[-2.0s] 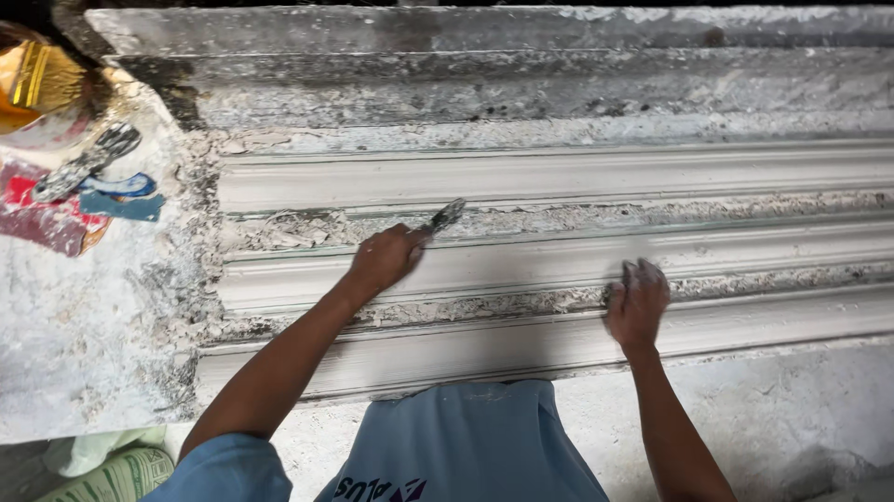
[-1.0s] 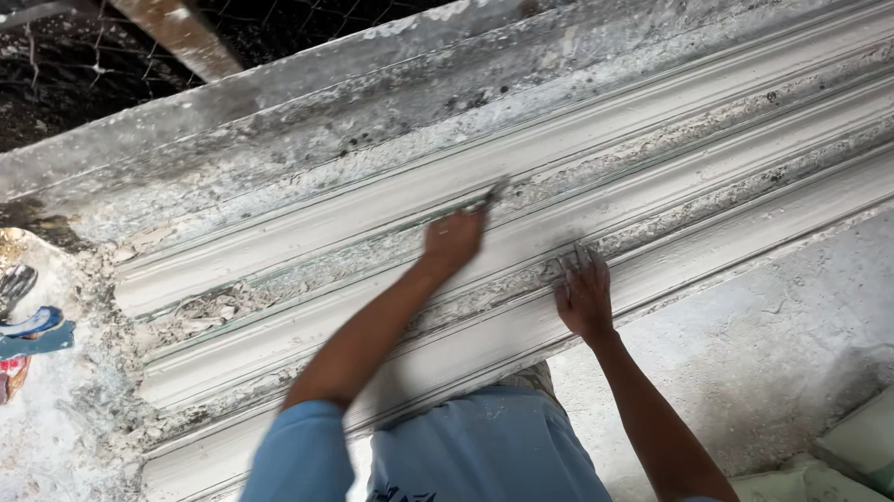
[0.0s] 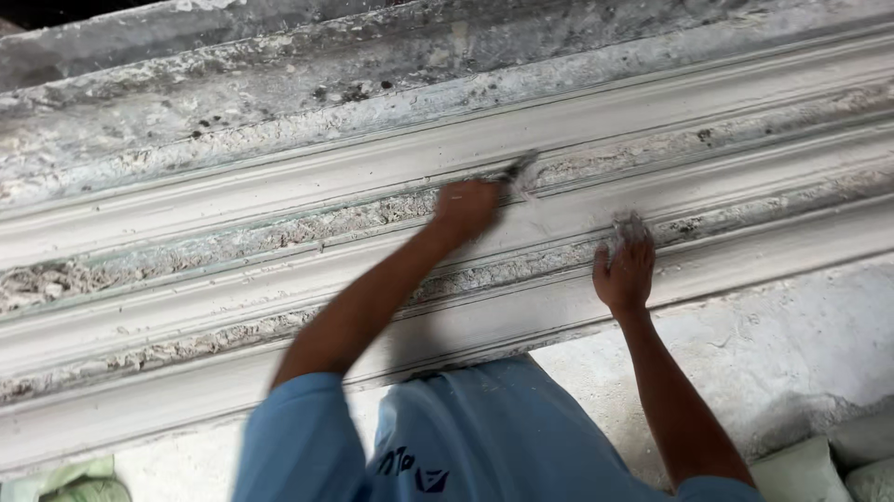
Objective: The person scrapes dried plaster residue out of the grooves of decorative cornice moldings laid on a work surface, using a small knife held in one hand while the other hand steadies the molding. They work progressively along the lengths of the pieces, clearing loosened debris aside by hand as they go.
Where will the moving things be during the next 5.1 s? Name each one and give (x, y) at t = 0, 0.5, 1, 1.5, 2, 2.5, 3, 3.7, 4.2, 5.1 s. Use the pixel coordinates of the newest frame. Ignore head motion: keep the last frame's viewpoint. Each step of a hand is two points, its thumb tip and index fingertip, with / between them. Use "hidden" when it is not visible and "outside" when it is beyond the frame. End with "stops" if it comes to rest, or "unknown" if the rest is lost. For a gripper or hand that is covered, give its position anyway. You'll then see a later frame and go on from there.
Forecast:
small putty knife: (511, 172) (479, 178) (542, 163) (605, 149) (706, 130) (616, 150) (659, 138) (778, 114) (855, 87) (832, 90)
left hand: (485, 212)/(496, 193) (471, 200)/(473, 196) (526, 189)/(534, 175) (585, 170)/(590, 161) (681, 151)/(689, 134) (602, 169)/(603, 160) (649, 157)/(654, 146) (772, 132)/(776, 120) (831, 110)/(833, 102) (818, 112)/(809, 105)
right hand: (601, 244)/(619, 221) (597, 243)/(621, 219) (626, 255)/(647, 226) (778, 201)/(798, 178) (779, 203)/(797, 181) (781, 198)/(800, 179) (774, 198)/(795, 177) outside outside outside

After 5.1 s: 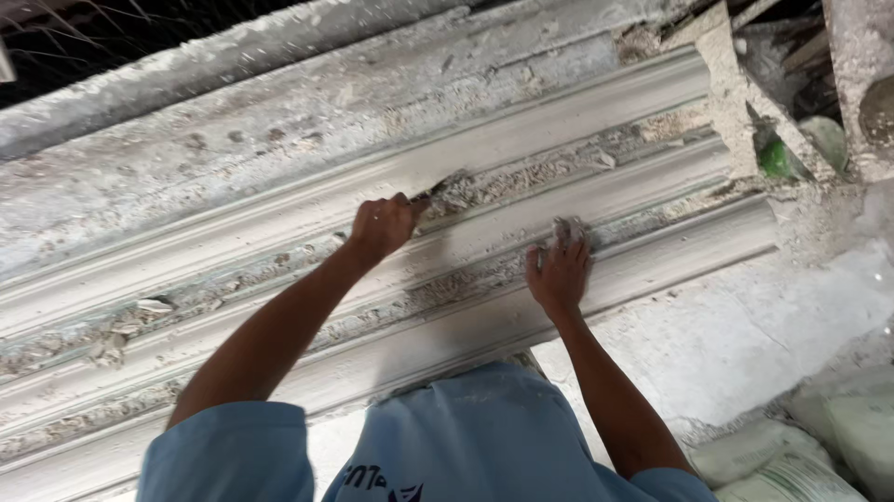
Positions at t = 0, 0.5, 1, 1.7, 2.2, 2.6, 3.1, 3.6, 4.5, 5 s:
small putty knife: (432, 191) (407, 205) (437, 199) (419, 202) (489, 166) (531, 153) (565, 134) (633, 120) (637, 123) (556, 134)
long white cornice molding: (140, 271) (140, 271) (139, 266) (141, 261) (153, 255) stops
left hand: (414, 217)/(420, 206) (399, 225)/(411, 212) (414, 224)/(432, 198) (414, 221)/(413, 195) (473, 191)/(482, 178) (514, 176)/(520, 162) (555, 159)/(557, 151) (630, 143)/(627, 131) (638, 143)/(633, 128) (550, 153)/(560, 113)
right hand: (534, 247)/(561, 224) (643, 194)/(656, 172) (701, 62)/(695, 79) (703, 41)/(706, 58) (670, 171)/(686, 148) (658, 213)/(673, 189) (652, 211)/(672, 186) (652, 211)/(671, 186) (652, 213)/(671, 184) (725, 86)/(723, 77)

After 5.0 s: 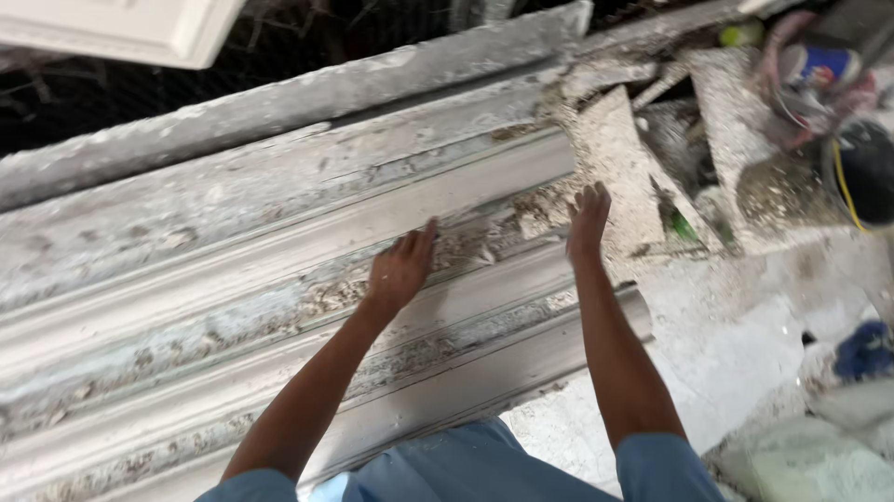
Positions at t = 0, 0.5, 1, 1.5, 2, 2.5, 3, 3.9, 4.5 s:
small putty knife: (433, 231) (264, 279) (336, 287) (347, 290) (338, 298) (300, 337) (350, 318) (267, 414) outside
long white cornice molding: (49, 328) outside outside outside outside stops
left hand: (430, 249)/(434, 214) (275, 307)/(249, 293) (332, 308)/(322, 290) (340, 311)/(348, 294) (342, 312)/(334, 293) (306, 361)/(291, 345) (351, 340)/(339, 321) (275, 445)/(267, 426) outside
right hand: (594, 186)/(595, 176) (599, 174)/(575, 174) (602, 156)/(575, 167) (578, 162)/(593, 161) (429, 257)/(418, 242) (377, 279)/(377, 259) (531, 215)/(542, 209) (335, 327)/(337, 316) outside/(144, 498)

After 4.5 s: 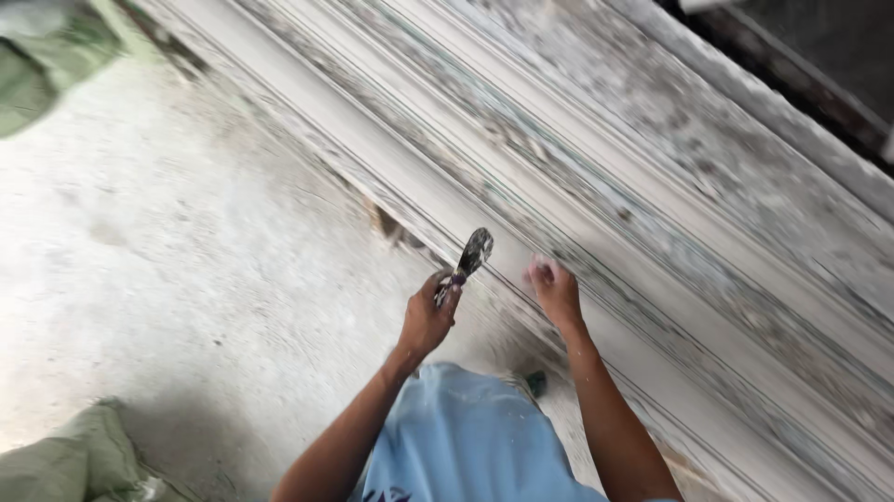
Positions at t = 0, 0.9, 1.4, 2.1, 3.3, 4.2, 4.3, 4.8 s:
small putty knife: (468, 262) (246, 57) outside outside outside outside outside (491, 115)
left hand: (458, 290)/(454, 274) (237, 67)/(240, 63) outside outside outside outside outside/(344, 2) (478, 102)/(494, 114)
right hand: (530, 265)/(532, 270) (262, 98)/(272, 73) outside outside (345, 67)/(366, 62) (357, 102)/(384, 106) (356, 102)/(382, 109) (397, 139)/(427, 132)

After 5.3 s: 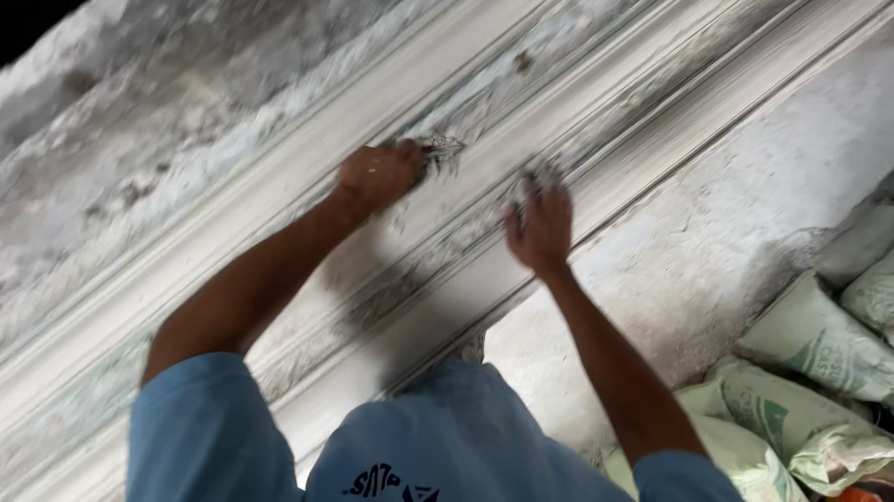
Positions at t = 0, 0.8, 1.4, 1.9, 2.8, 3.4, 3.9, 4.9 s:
small putty knife: (426, 149) (473, 109) (595, 11) (559, 46) (594, 22) (571, 48) outside outside
left hand: (404, 169)/(412, 152) (464, 116)/(470, 101) (591, 31)/(586, 14) (555, 58)/(546, 35) (576, 30)/(592, 11) (542, 61)/(572, 31) (603, 10)/outside outside
right hand: (508, 202)/(527, 167) (785, 113)/(817, 84) outside outside outside outside outside outside

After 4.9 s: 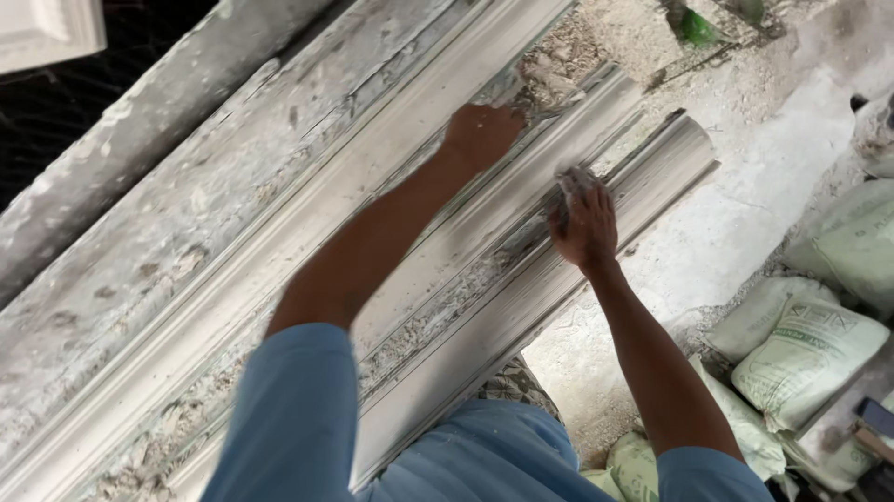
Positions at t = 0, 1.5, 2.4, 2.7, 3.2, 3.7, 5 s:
small putty knife: (531, 114) (542, 83) (330, 497) outside outside outside outside
left hand: (507, 130)/(516, 119) (538, 90)/(549, 92) (364, 499)/(339, 498) outside outside outside outside
right hand: (554, 203)/(565, 172) (548, 207)/(557, 172) (449, 268)/(439, 252) outside/(285, 501) outside outside outside

